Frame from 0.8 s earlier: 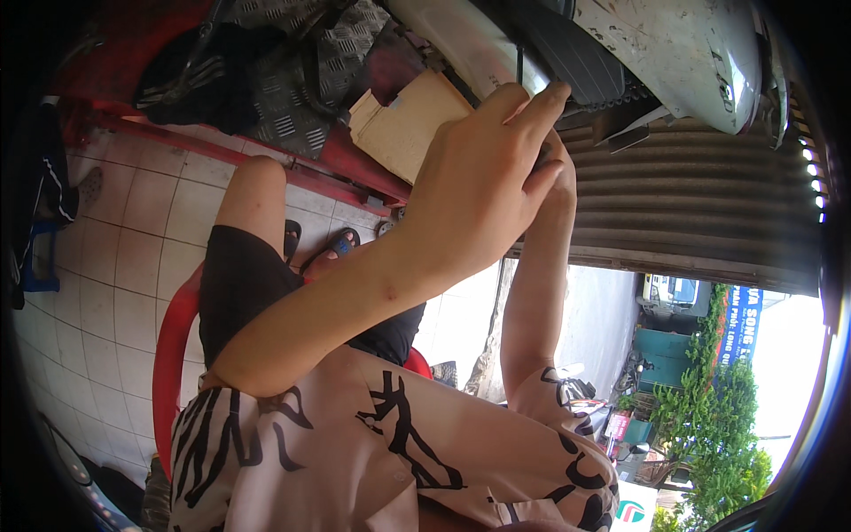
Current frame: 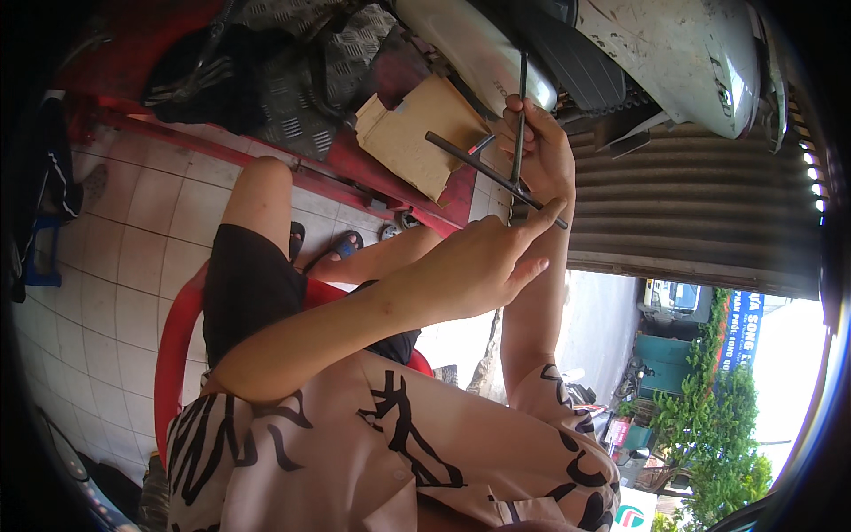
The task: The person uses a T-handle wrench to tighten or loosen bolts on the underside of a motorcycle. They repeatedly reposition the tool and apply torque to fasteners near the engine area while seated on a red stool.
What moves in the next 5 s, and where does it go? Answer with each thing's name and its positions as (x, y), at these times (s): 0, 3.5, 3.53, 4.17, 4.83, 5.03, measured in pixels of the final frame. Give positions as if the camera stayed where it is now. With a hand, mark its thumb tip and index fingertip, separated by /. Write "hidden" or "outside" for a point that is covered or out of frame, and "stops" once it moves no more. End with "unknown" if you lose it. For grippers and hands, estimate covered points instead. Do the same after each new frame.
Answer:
metal T-handle socket wrench: (519, 140) (485, 275) (486, 277) (489, 360) (431, 319) (436, 251)
left hand: (542, 260)/(548, 195) (353, 345)/(346, 325) (352, 343)/(345, 325) (316, 359)/(312, 342) unknown
right hand: (525, 101)/(511, 109) (461, 270)/(452, 296) (460, 271)/(451, 296) (469, 303)/(451, 324) (441, 257)/(446, 260) (432, 197)/(440, 201)

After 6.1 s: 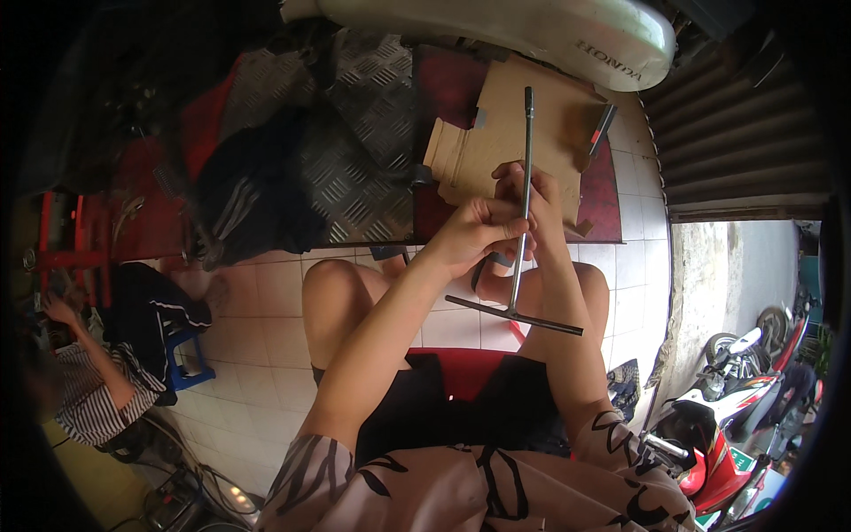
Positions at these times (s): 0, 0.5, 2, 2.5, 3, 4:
metal T-handle socket wrench: (525, 206) (507, 201) (397, 219) (388, 195) (386, 184) (348, 198)
left hand: (525, 223)/(531, 231) (506, 206)/(516, 210) (403, 256)/(406, 240) (359, 197)/(405, 180) (363, 175)/(411, 154) (321, 177)/(357, 165)
right hand: (514, 164)/(498, 180) (521, 168)/(503, 182) (453, 373)/(422, 349) (438, 316)/(418, 303) (427, 313)/(412, 295) (367, 331)/(385, 316)

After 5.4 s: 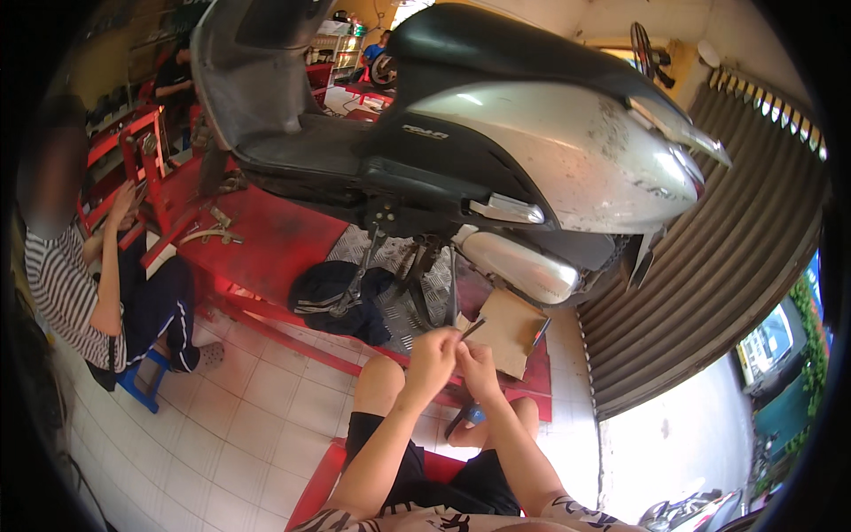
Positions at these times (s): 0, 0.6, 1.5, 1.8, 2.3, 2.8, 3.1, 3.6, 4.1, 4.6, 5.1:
metal T-handle socket wrench: (455, 309) (443, 291) (435, 320) (441, 309) (442, 308) (445, 309) (442, 310) (440, 316) (443, 312) (441, 306) (432, 297)
left hand: (450, 331)/(449, 332) (436, 322)/(435, 324) (442, 370)/(436, 355) (450, 375)/(445, 360) (450, 469)/(437, 477) (454, 492)/(417, 496) (451, 493)/(415, 496) (457, 381)/(451, 384) (454, 363)/(463, 367) (452, 349)/(434, 334) (436, 343)/(416, 324)
right hand: (454, 343)/(443, 350) (436, 310)/(433, 328) (429, 317)/(422, 338) (441, 303)/(433, 326) (441, 303)/(436, 325) (442, 304)/(438, 325) (439, 308)/(437, 329) (438, 315)/(436, 334) (445, 299)/(439, 317) (447, 290)/(440, 309) (434, 283)/(425, 300)

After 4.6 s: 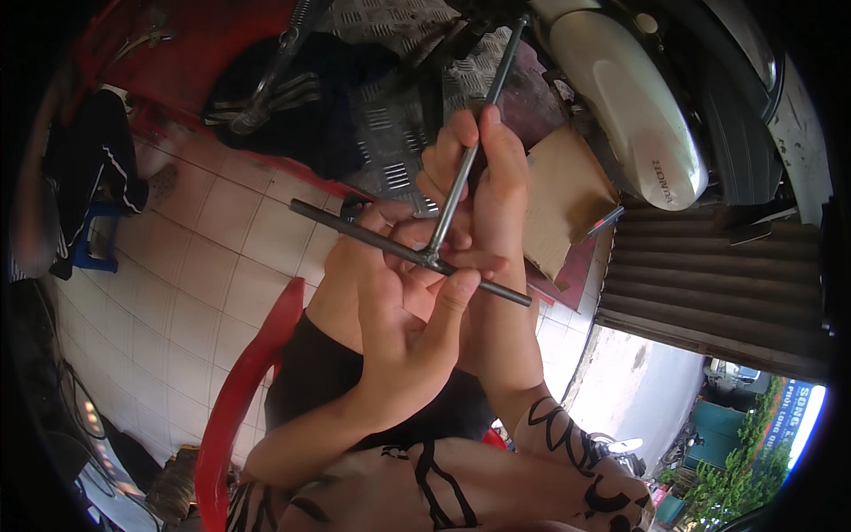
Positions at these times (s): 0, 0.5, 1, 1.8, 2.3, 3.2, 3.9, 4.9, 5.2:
metal T-handle socket wrench: (473, 144) (454, 115) (457, 101) (461, 87) (458, 98) (450, 96) (475, 124) (480, 119) (482, 120)
left hand: (470, 267)/(436, 212) (432, 242)/(388, 184) (358, 232)/(263, 155) (405, 218)/(374, 229) (353, 243)/(412, 214) (396, 245)/(389, 240) (452, 323)/(459, 231) (470, 326)/(483, 265) (364, 255)/(356, 185)
right hand: (499, 106)/(468, 146) (469, 80)/(433, 118) (450, 76)/(419, 104) (445, 74)/(419, 110) (439, 120)/(393, 150) (455, 112)/(420, 129) (473, 102)/(446, 110) (495, 90)/(469, 84) (505, 92)/(481, 85)

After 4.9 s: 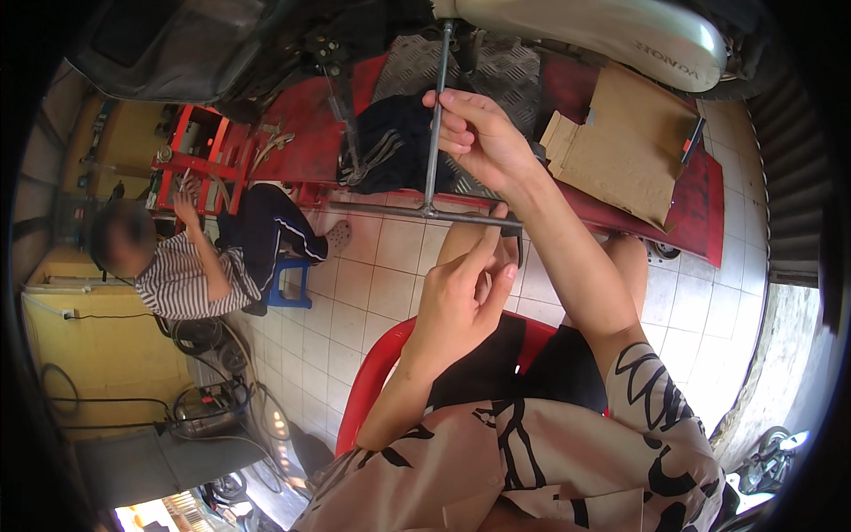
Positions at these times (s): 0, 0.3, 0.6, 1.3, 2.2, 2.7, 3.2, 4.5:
metal T-handle socket wrench: (436, 122) (441, 121) (435, 125) (436, 140) (427, 147) (436, 144) (449, 141) (439, 144)
left hand: (510, 266)/(502, 214) (402, 226)/(383, 192) (387, 221)/(376, 197) (509, 275)/(508, 232) (492, 264)/(438, 196) (460, 252)/(409, 196) (460, 262)/(411, 211) (457, 231)/(471, 232)
right hand: (445, 95)/(428, 104) (452, 92)/(434, 100) (437, 142)/(424, 155) (440, 112)/(430, 127) (446, 102)/(432, 111) (457, 95)/(441, 103) (468, 86)/(448, 93) (449, 112)/(433, 121)

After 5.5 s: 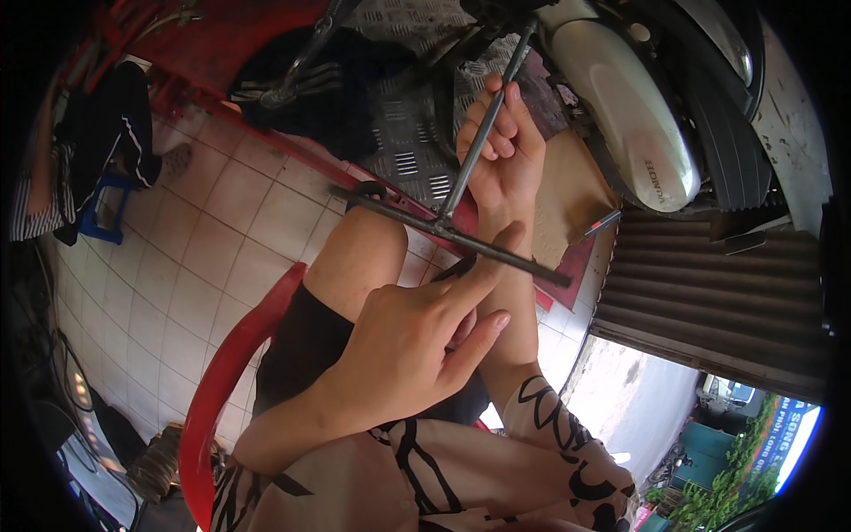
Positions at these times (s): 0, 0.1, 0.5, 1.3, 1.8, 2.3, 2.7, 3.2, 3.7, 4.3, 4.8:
metal T-handle socket wrench: (484, 130) (491, 136) (545, 164) (562, 201) (570, 205) (556, 194) (560, 190) (567, 194) (577, 198) (543, 193) (555, 177)
left hand: (505, 321)/(506, 238) (472, 269)/(446, 167) (479, 239)/(478, 217) (518, 33)/(524, 33) (526, 181)/(524, 177) (515, 198)/(512, 199) (507, 187)/(508, 190) (521, 194)/(515, 195) (514, 160)/(512, 161) (521, 277)/(519, 266) (533, 240)/(525, 227)
right hand: (515, 85)/(495, 85) (525, 88)/(505, 91) (556, 129)/(548, 144) (570, 187)/(563, 199) (577, 191)/(569, 206) (567, 174)/(551, 185) (568, 176)/(556, 190) (578, 159)/(574, 173) (586, 142)/(584, 154) (556, 127)/(551, 139) (545, 172)/(521, 161)

